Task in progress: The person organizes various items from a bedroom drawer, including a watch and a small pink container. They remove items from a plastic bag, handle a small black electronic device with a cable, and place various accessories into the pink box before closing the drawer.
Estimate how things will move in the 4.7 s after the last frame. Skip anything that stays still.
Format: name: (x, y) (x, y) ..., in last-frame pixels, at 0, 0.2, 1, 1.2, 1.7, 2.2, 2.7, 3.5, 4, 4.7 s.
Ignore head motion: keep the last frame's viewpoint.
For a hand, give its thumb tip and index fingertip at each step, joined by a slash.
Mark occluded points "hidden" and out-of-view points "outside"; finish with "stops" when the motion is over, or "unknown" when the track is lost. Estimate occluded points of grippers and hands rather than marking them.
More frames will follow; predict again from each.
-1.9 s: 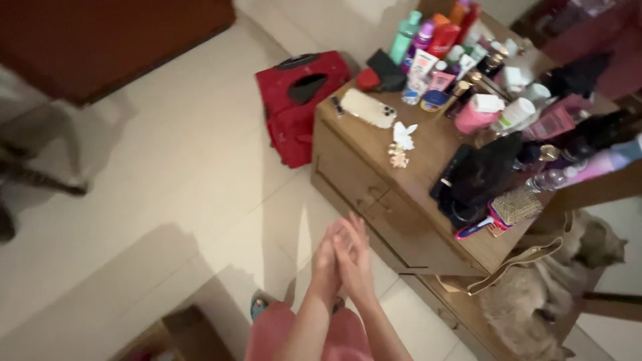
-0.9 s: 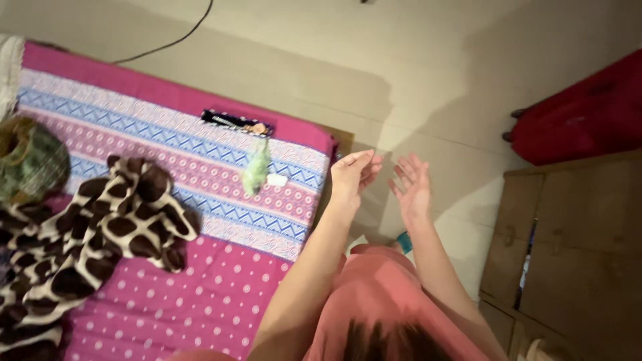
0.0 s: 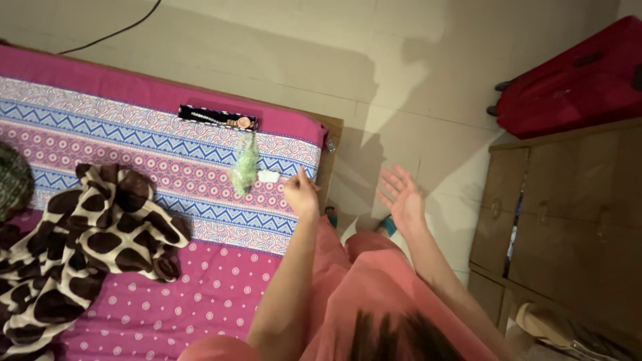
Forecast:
green plastic bag: (245, 166) (245, 166) (245, 166) (245, 166) (245, 166) (248, 155) (200, 177) (219, 149) (360, 61) outside
long black watch box: (218, 118) (218, 118) (218, 118) (218, 118) (218, 118) (218, 118) (218, 118) (254, 125) (368, 85) outside
small purple perfume bottle: (330, 146) (330, 146) (330, 146) (330, 146) (330, 146) (330, 146) (339, 150) (400, 120) (561, 69) outside
left hand: (302, 167)/(311, 182) (299, 177)/(299, 176) (370, 149)/(376, 158) (436, 150)/(454, 157) (346, 160)/(342, 156) (253, 160)/(236, 155) (218, 166)/(212, 166) (252, 146)/(235, 132) (384, 69)/(355, 82) outside
right hand: (409, 173)/(394, 165) (409, 175)/(394, 167) (417, 168)/(415, 163) (450, 166)/(454, 151) (404, 165)/(407, 153) (336, 167)/(355, 148) (340, 161)/(342, 156) (393, 131)/(397, 128) (526, 77)/(524, 79) outside

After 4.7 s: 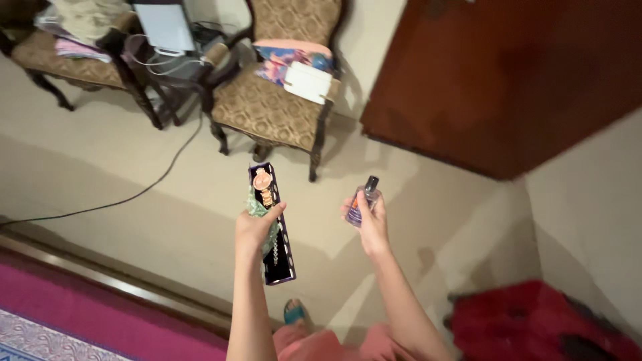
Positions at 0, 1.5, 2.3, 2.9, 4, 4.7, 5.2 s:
green plastic bag: (263, 219) outside outside outside outside outside outside
long black watch box: (272, 225) outside outside outside outside outside outside
small purple perfume bottle: (362, 203) outside outside outside outside outside outside
left hand: (283, 206)/(276, 210) outside outside outside outside outside outside
right hand: (362, 194)/(361, 192) outside outside outside outside outside outside

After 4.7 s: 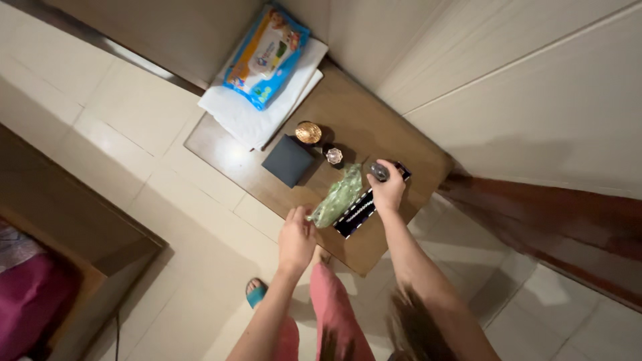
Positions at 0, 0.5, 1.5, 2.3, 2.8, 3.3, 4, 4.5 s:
left hand: (311, 226)/(311, 212) (293, 212)/(319, 210) outside outside outside outside outside outside
right hand: (369, 178)/(379, 164) (416, 225)/(410, 213) outside outside outside outside outside outside

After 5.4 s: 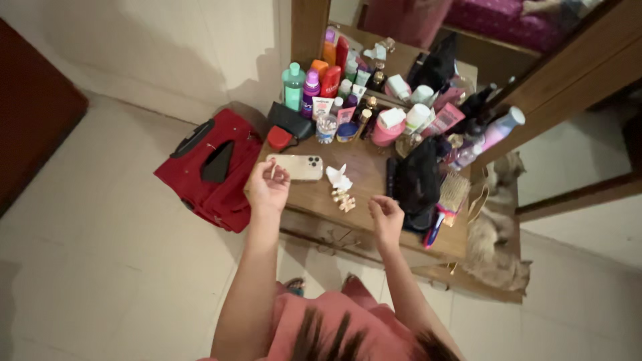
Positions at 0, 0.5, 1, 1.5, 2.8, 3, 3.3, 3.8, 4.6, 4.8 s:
peach flower hair clip: (347, 204) (347, 204) (349, 198) (346, 193) (380, 173) stops
gold pearl hair clip: (339, 195) (339, 195) (343, 191) (349, 187) (384, 153) stops
left hand: (268, 162)/(269, 161) (300, 186)/(301, 182) (352, 207)/(327, 187) (350, 196)/(337, 189) (337, 219)/(332, 213) (343, 233)/(340, 224) (344, 233)/(342, 229) (366, 256)/(371, 231) (384, 351)/(355, 333) outside
right hand: (372, 203)/(372, 200) (371, 196)/(368, 188) (376, 214)/(371, 192) (383, 216)/(377, 193) (379, 226)/(376, 213) (379, 237)/(374, 229) (369, 237)/(368, 229) (369, 285)/(350, 269) (360, 309)/(332, 333) outside

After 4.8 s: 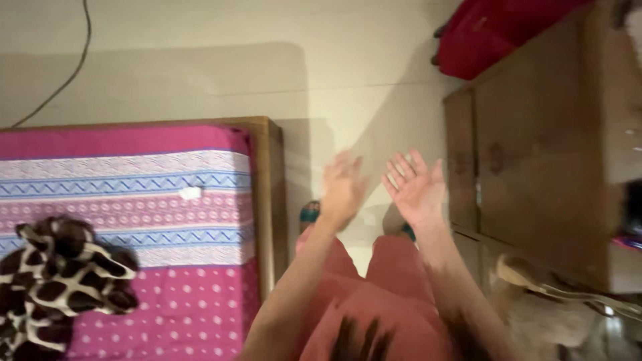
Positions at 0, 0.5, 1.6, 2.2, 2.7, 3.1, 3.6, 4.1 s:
small white tissue wad: (191, 193) (197, 190) (462, 170) outside stops
wide wooden drawer: (569, 154) (569, 154) (569, 154) (569, 154) (569, 154) (538, 151) (527, 152) (510, 144)
left hand: (367, 179)/(357, 158) (216, 197)/(215, 192) (457, 166)/(460, 167) (552, 145)/(556, 146) (509, 174)/(526, 165) (491, 179)/(505, 171) (485, 182)/(496, 173) (483, 159)/(488, 154)
right hand: (441, 161)/(410, 151) (339, 148)/(326, 149) (453, 178)/(468, 167) (641, 154)/outside (564, 197)/(589, 184) (562, 208)/(590, 188) (532, 218)/(563, 205) (490, 214)/(511, 209)

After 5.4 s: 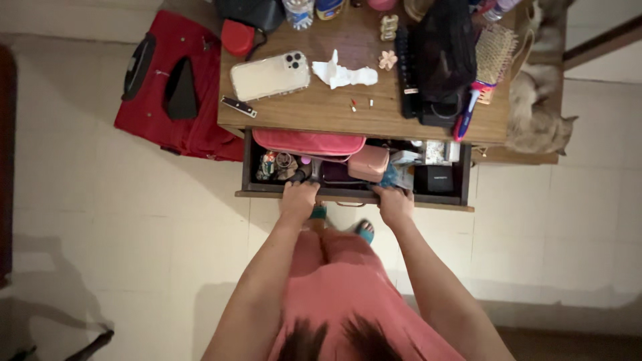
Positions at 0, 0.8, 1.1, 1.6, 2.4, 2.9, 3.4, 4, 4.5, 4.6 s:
wide wooden drawer: (351, 199) (352, 196) (353, 164) (352, 138) stops
narrower wooden drawer: hidden hidden hidden hidden (337, 174) (341, 218) (348, 214) stops
small pink box: hidden hidden hidden hidden hidden (323, 181) (323, 181) (309, 181) stops
left hand: (317, 198)/(316, 190) (313, 198)/(314, 182) (310, 163)/(306, 157) (338, 188)/(338, 172) (336, 190)/(337, 180) (340, 230)/(338, 225) (316, 194)/(323, 177) (301, 184)/(305, 169) (294, 185)/(300, 168) (294, 185)/(299, 168)
right hand: (381, 203)/(374, 188) (373, 206)/(383, 191) (375, 180)/(385, 160) (369, 191)/(374, 172) (367, 185)/(385, 157) (364, 215)/(371, 204) (325, 195)/(325, 181) (314, 199)/(312, 165) (313, 197)/(315, 165) (313, 202)/(318, 168)

